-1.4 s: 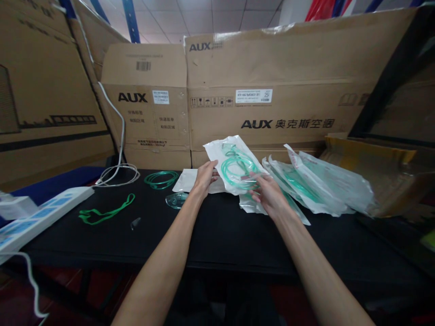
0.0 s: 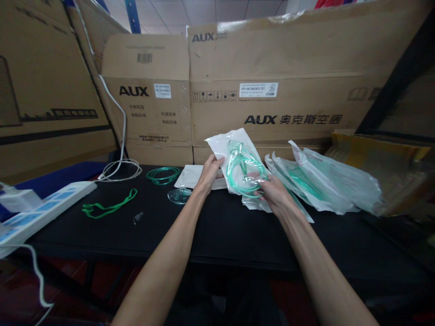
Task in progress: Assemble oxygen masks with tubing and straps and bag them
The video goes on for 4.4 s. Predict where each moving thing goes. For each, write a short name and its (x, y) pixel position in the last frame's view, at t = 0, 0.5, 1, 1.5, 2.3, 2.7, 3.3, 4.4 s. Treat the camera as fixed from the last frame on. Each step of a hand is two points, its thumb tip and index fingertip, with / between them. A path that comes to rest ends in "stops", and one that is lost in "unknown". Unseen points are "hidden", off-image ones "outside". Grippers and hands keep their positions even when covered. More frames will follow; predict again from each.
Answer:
white and clear packaging bag: (237, 161) (239, 152) (235, 155) (208, 151) (210, 175) (203, 176) hidden (207, 176)
coiled green tubing: (245, 174) (246, 170) (246, 173) (288, 161) (287, 159) (280, 160) (274, 162) (226, 219)
clear oxygen mask: (237, 151) (239, 148) (237, 154) (306, 139) (287, 160) (285, 158) (281, 158) (214, 215)
left hand: (226, 157)/(225, 156) (232, 154)/(231, 153) (221, 150)/(224, 160) (204, 153)/(209, 159) (214, 166)/(209, 180) (227, 172)/(221, 167) unknown
right hand: (246, 176)/(251, 175) (244, 173)/(247, 172) (248, 169)/(252, 178) (304, 152)/(292, 163) (307, 151)/(291, 165) (298, 151)/(284, 165) (289, 151)/(277, 165) (228, 197)/(235, 216)

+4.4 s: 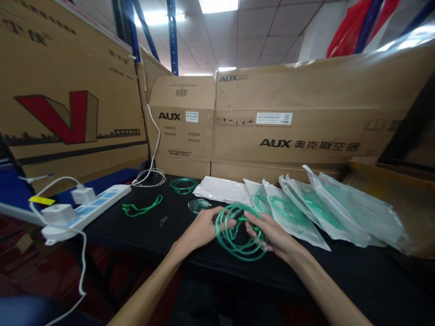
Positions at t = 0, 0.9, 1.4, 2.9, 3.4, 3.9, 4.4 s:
coiled green tubing: (241, 232) (247, 247) (246, 247) (250, 248) (252, 247) (253, 250) (257, 248)
clear oxygen mask: (230, 226) (222, 221) (223, 223) (216, 223) (215, 222) hidden hidden
green elastic strap: (239, 222) (235, 227) (236, 228) (229, 225) (229, 220) hidden hidden
left hand: (235, 224)/(235, 217) (231, 219)/(230, 216) (231, 223)/(230, 220) (223, 219)/(222, 220) (223, 221)/(226, 219) (243, 229)/(252, 221) (250, 222)/(250, 221)
right hand: (244, 212)/(248, 230) (239, 220)/(234, 213) (236, 218)/(231, 224) (238, 217)/(236, 221) (244, 215)/(239, 220) (267, 247)/(262, 258) (274, 243)/(274, 248)

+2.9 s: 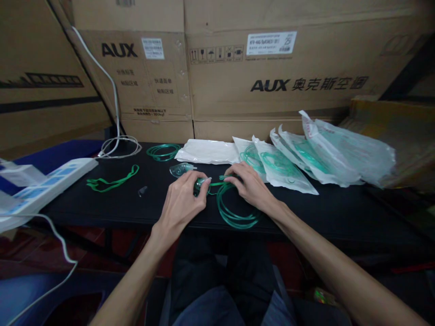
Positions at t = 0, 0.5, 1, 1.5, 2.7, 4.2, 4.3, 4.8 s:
coiled green tubing: (239, 206) (240, 205) (241, 207) (245, 204) (173, 112) (160, 147) stops
clear oxygen mask: (201, 186) (200, 185) hidden hidden (193, 197) (193, 197) (193, 197) (195, 192)
left hand: (208, 181)/(208, 181) (209, 183)/(212, 180) (231, 188)/(241, 178) (239, 180)/(238, 179) (164, 112)/(165, 114) (157, 149)/(155, 147) (156, 143)/(155, 143) (205, 190)/(198, 185)
right hand: (225, 177)/(223, 181) (232, 174)/(226, 179) (259, 201)/(252, 213) (264, 197)/(264, 200) (276, 172)/(266, 173) (269, 178)/(259, 183) (269, 178)/(258, 183) (258, 188)/(249, 194)

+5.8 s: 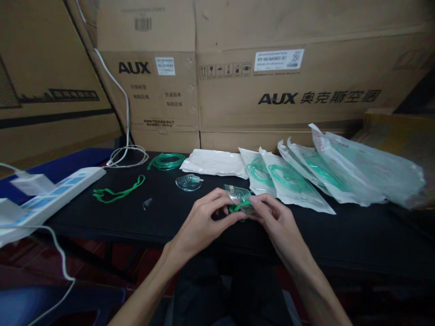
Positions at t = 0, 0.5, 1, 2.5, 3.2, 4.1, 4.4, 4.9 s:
clear oxygen mask: (238, 199) (246, 213) (254, 212) (251, 216) (261, 210) (254, 209) (249, 211) (245, 213)
green elastic strap: (240, 207) (237, 224) (222, 217) (227, 215) (215, 225) (129, 179) (115, 196) (115, 196)
left hand: (242, 215)/(241, 209) (234, 213)/(230, 221) (213, 200)/(213, 199) (240, 216)/(235, 223) (218, 214)/(206, 228) (149, 176)/(144, 171) (255, 231)/(250, 213) (241, 208)/(247, 203)
right hand: (251, 199)/(249, 204) (238, 221)/(236, 195) (243, 213)/(237, 193) (245, 221)/(234, 198) (251, 211)/(252, 193) (250, 210)/(246, 187) (250, 205)/(244, 186) (234, 228)/(239, 189)

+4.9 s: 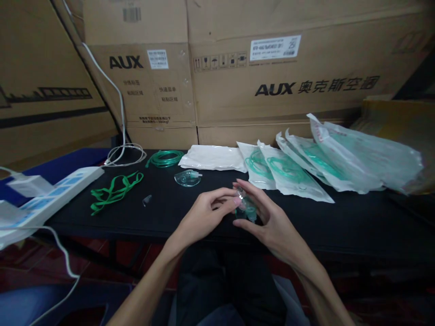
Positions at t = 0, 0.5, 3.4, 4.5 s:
clear oxygen mask: (245, 205) (243, 196) (233, 194) (229, 198)
left hand: (240, 200)/(246, 195) (242, 204)/(241, 199) (239, 203)/(239, 201) (226, 194)/(229, 191)
right hand: (233, 220)/(237, 181) (243, 201)/(241, 190) (252, 218)/(244, 206) (233, 199)/(227, 189)

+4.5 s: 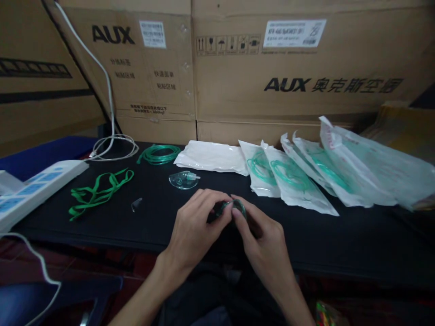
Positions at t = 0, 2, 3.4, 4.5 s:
clear oxygen mask: (231, 209) (240, 210) (236, 218) (241, 208)
right hand: (235, 211)/(229, 197) (244, 215)/(234, 204) (244, 217)/(234, 201) (238, 212)/(238, 194)

